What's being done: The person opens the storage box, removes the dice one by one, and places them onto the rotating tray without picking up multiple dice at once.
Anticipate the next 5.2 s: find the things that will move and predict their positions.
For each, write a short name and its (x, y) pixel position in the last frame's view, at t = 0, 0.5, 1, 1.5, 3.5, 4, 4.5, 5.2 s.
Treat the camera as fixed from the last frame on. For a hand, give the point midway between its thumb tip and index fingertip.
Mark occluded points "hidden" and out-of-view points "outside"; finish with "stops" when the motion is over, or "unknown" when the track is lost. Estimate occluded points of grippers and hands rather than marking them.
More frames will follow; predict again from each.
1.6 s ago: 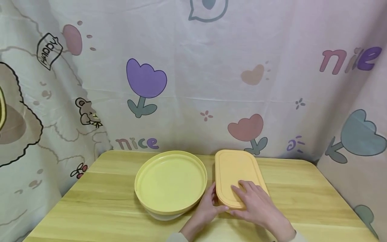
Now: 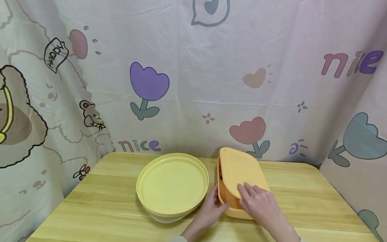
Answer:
orange box lid: (244, 175) (247, 170) (264, 163) (282, 168) (288, 190) stops
left hand: (220, 195) (220, 196) (220, 196) (220, 196) (220, 195) (218, 197) (183, 206) (177, 220)
right hand: (237, 194) (248, 197) (275, 190) (300, 187) (315, 197) (283, 191) (275, 192) (269, 194)

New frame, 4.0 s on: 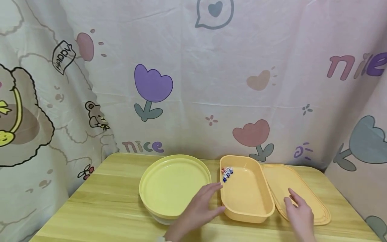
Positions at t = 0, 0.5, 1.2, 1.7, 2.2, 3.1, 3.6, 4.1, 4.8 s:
left hand: (220, 199) (185, 207) (180, 221) stops
right hand: (288, 194) (278, 195) (272, 197) (265, 189) (243, 170) (225, 165) (222, 171) stops

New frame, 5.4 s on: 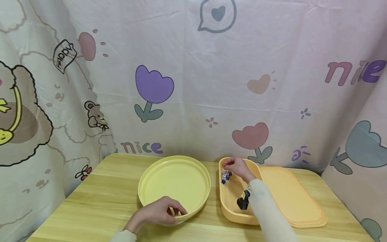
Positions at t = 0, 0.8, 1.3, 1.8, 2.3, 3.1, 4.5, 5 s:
red die: (225, 165) (229, 163) (223, 170) (210, 177) (198, 184) (196, 186) (190, 198) (190, 198)
right hand: (221, 169) (226, 167) (220, 174) (205, 181) (193, 188) (192, 190) (193, 184) (192, 185)

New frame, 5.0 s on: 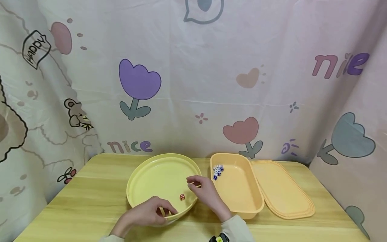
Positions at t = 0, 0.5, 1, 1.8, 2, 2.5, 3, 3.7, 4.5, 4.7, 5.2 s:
blue die: (215, 177) (215, 177) (215, 177) (215, 177) (215, 177) (215, 180) (216, 181) (218, 177) (216, 164) (211, 164) (201, 172)
right hand: (183, 184) (196, 168) (211, 155) (216, 178) (214, 181) (212, 184) (212, 184) (214, 181) (211, 166) (205, 167) (197, 175)

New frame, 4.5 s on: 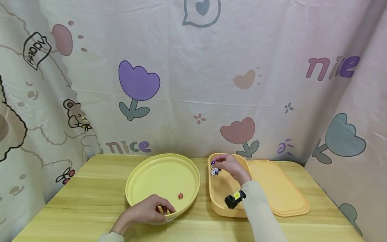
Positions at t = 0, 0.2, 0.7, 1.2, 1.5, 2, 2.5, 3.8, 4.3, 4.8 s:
blue die: (213, 163) (209, 163) (199, 171) (190, 180) (189, 180) (191, 181) (191, 186) stops
right hand: (209, 165) (203, 166) (195, 174) (185, 183) (185, 183) (186, 184) (188, 182) (209, 155) (214, 165) (215, 174)

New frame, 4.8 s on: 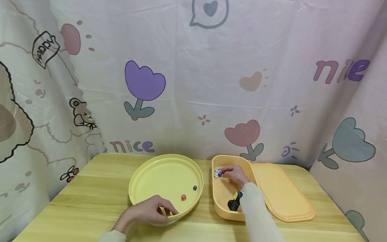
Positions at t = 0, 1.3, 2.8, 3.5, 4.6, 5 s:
blue die: (220, 175) (219, 170) (218, 188) (208, 192) (194, 189) (182, 189)
right hand: (218, 176) (217, 176) (213, 193) (204, 195) (189, 190) (191, 189)

